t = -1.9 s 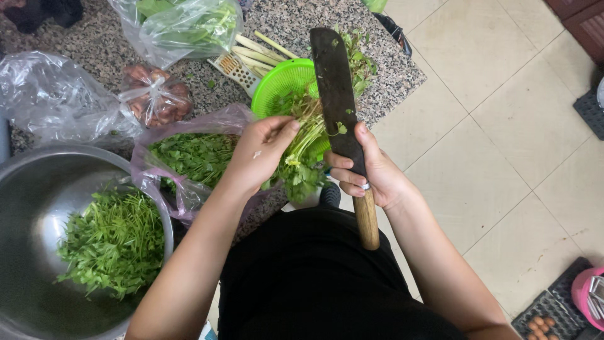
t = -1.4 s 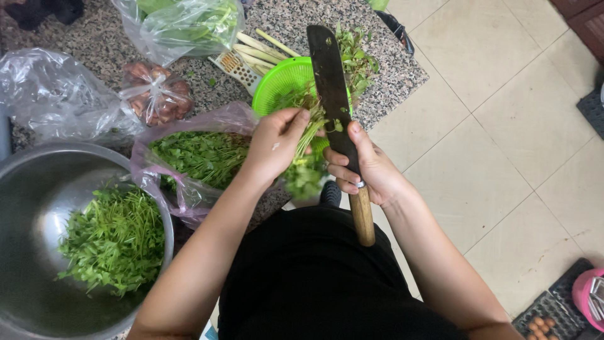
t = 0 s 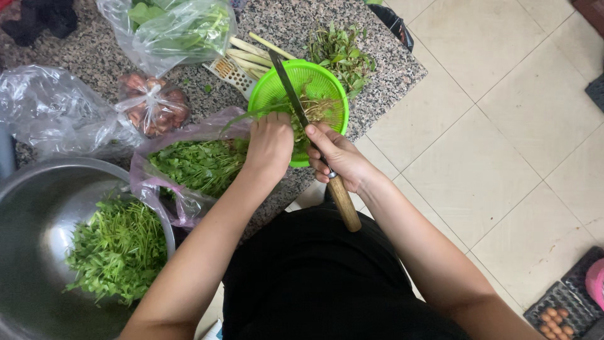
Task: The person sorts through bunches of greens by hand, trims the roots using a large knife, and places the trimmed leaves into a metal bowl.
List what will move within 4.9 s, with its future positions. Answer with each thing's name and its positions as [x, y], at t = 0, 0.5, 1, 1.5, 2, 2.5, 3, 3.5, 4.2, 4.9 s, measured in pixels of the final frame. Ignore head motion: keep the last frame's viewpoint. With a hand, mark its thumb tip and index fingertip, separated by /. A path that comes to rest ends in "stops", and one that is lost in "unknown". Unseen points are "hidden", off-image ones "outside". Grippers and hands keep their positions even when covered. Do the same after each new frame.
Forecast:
large knife with wooden handle: [314, 141] [311, 144] [324, 138] [322, 140] [326, 140] [315, 138] [317, 137] [329, 129] [342, 132] [327, 142]
bunch of cilantro: [288, 134] [284, 138] [285, 147] [288, 158] [293, 157] [286, 163] [284, 157] [283, 141] [266, 140] [270, 141]
left hand: [282, 132]/[284, 125] [285, 132]/[285, 124] [283, 131]/[283, 136] [295, 138]/[286, 114] [287, 137]/[283, 120] [280, 129]/[297, 135] [283, 127]/[290, 135] [284, 141]/[279, 118] [266, 133]/[264, 109] [269, 131]/[275, 127]
right hand: [308, 127]/[313, 138] [301, 124]/[306, 136] [321, 115]/[320, 131] [330, 120]/[305, 147] [333, 113]/[315, 137] [325, 120]/[296, 157] [323, 118]/[294, 128] [331, 112]/[326, 130] [349, 114]/[331, 129] [330, 128]/[307, 123]

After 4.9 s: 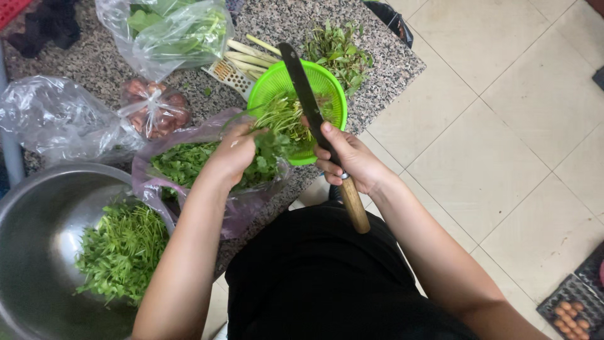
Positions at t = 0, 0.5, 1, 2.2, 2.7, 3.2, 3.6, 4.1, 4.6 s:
large knife with wooden handle: [324, 139] [317, 132] [315, 133] [317, 136] [319, 131] [318, 131] [319, 137] [299, 157] [304, 153]
bunch of cilantro: [268, 140] [277, 143] [284, 147] [285, 148] [285, 146] [284, 146] [271, 142] [265, 146] [264, 148]
left hand: [267, 130]/[273, 125] [275, 124]/[280, 136] [277, 118]/[278, 146] [287, 122]/[287, 134] [282, 123]/[285, 122] [285, 126]/[286, 142] [263, 120]/[273, 126] [266, 124]/[291, 120] [269, 133]/[298, 124]
right hand: [326, 124]/[303, 121] [319, 125]/[297, 120] [319, 122]/[317, 141] [321, 120]/[314, 137] [321, 115]/[309, 126] [322, 118]/[306, 129] [324, 129]/[301, 125] [296, 166]/[288, 129] [300, 154]/[287, 129]

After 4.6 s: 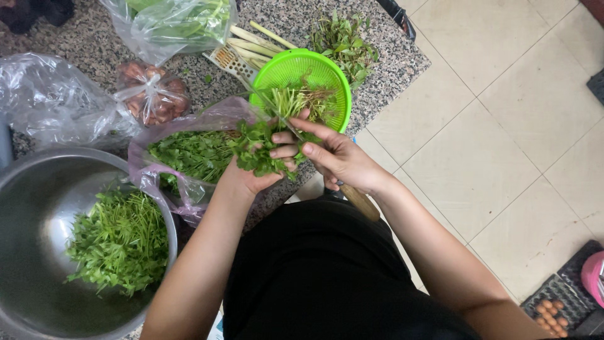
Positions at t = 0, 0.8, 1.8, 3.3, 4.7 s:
large knife with wooden handle: [310, 146] [307, 145] [332, 134] [303, 158] [289, 150]
bunch of cilantro: [267, 139] [265, 139] [244, 158] hidden hidden
left hand: [274, 124]/[303, 116] [273, 123]/[304, 115] [245, 148]/[258, 140] [236, 172]/[233, 160] [189, 159]/[175, 155]
right hand: [306, 147]/[293, 121] [309, 148]/[292, 127] [326, 116]/[328, 128] [291, 139]/[282, 149] [283, 132]/[265, 139]

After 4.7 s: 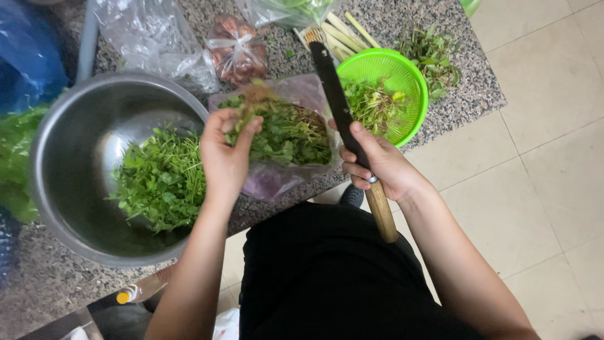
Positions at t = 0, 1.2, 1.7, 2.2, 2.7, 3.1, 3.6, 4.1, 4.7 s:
large knife with wooden handle: [353, 143] [435, 142] [423, 151] [420, 149] [423, 144] [429, 136] [400, 151] [393, 145] [408, 144]
bunch of cilantro: [242, 115] [406, 111] [379, 139] [375, 147] [373, 144] [375, 145] [365, 127] [364, 122] [340, 130]
left hand: [255, 122]/[244, 114] [402, 129]/[413, 82] [390, 126]/[384, 114] [381, 116]/[380, 119] [377, 119]/[371, 116] [389, 128]/[385, 117] [378, 128]/[378, 119] [366, 125]/[373, 117] [362, 134]/[351, 73]
right hand: [358, 123]/[330, 125] [462, 126]/[420, 142] [445, 132]/[411, 145] [438, 133]/[396, 139] [446, 131]/[415, 146] [450, 122]/[406, 136] [407, 147]/[398, 121] [395, 131]/[386, 121] [415, 123]/[397, 131]

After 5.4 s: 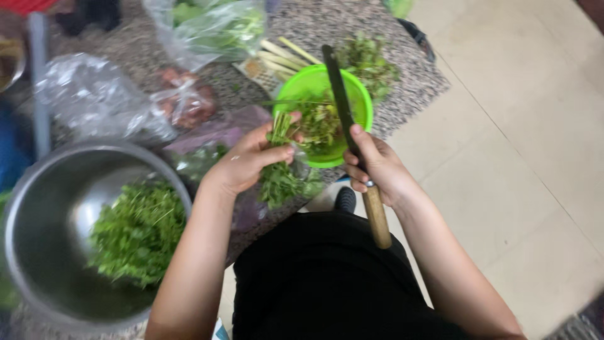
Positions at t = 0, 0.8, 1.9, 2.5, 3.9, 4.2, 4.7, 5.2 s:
large knife with wooden handle: [355, 146] [333, 144] [361, 154] [353, 160] [353, 154] [352, 153] [360, 151] [349, 151]
bunch of cilantro: [282, 162] [277, 175] [306, 159] [300, 159] [305, 167] [304, 171] [306, 167] [308, 161]
left hand: [290, 152]/[298, 118] [290, 162]/[289, 126] [313, 139]/[321, 139] [314, 138]/[317, 145] [316, 145]/[324, 149] [310, 142]/[314, 149] [315, 139]/[320, 143] [324, 140]/[326, 135]
right hand: [356, 127]/[343, 138] [344, 121]/[303, 145] [367, 126]/[334, 139] [347, 149]/[332, 137] [353, 148]/[334, 136] [356, 148]/[335, 136] [362, 137]/[343, 138] [354, 142]/[333, 135]

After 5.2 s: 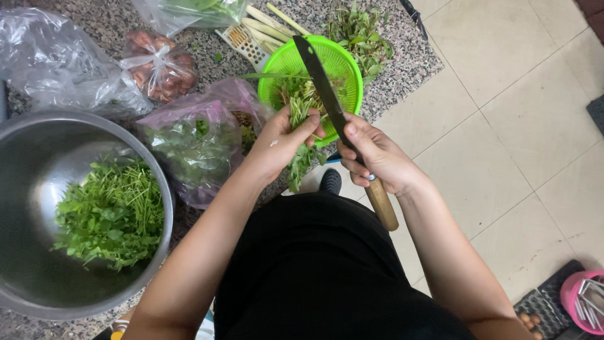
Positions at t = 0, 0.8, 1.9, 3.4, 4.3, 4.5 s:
large knife with wooden handle: [344, 133] [356, 132] [360, 145] [319, 144] [308, 159] [323, 154]
bunch of cilantro: [300, 142] [287, 137] [282, 129] [89, 218] hidden hidden
left hand: [318, 120]/[319, 115] [295, 104]/[292, 109] [301, 105]/[293, 110] [150, 242]/[67, 215] [220, 172]/[218, 163] [234, 150]/[235, 140]
right hand: [351, 123]/[328, 115] [353, 106]/[346, 120] [362, 121]/[343, 121] [309, 119]/[304, 129] [299, 130]/[294, 151] [318, 126]/[298, 145]

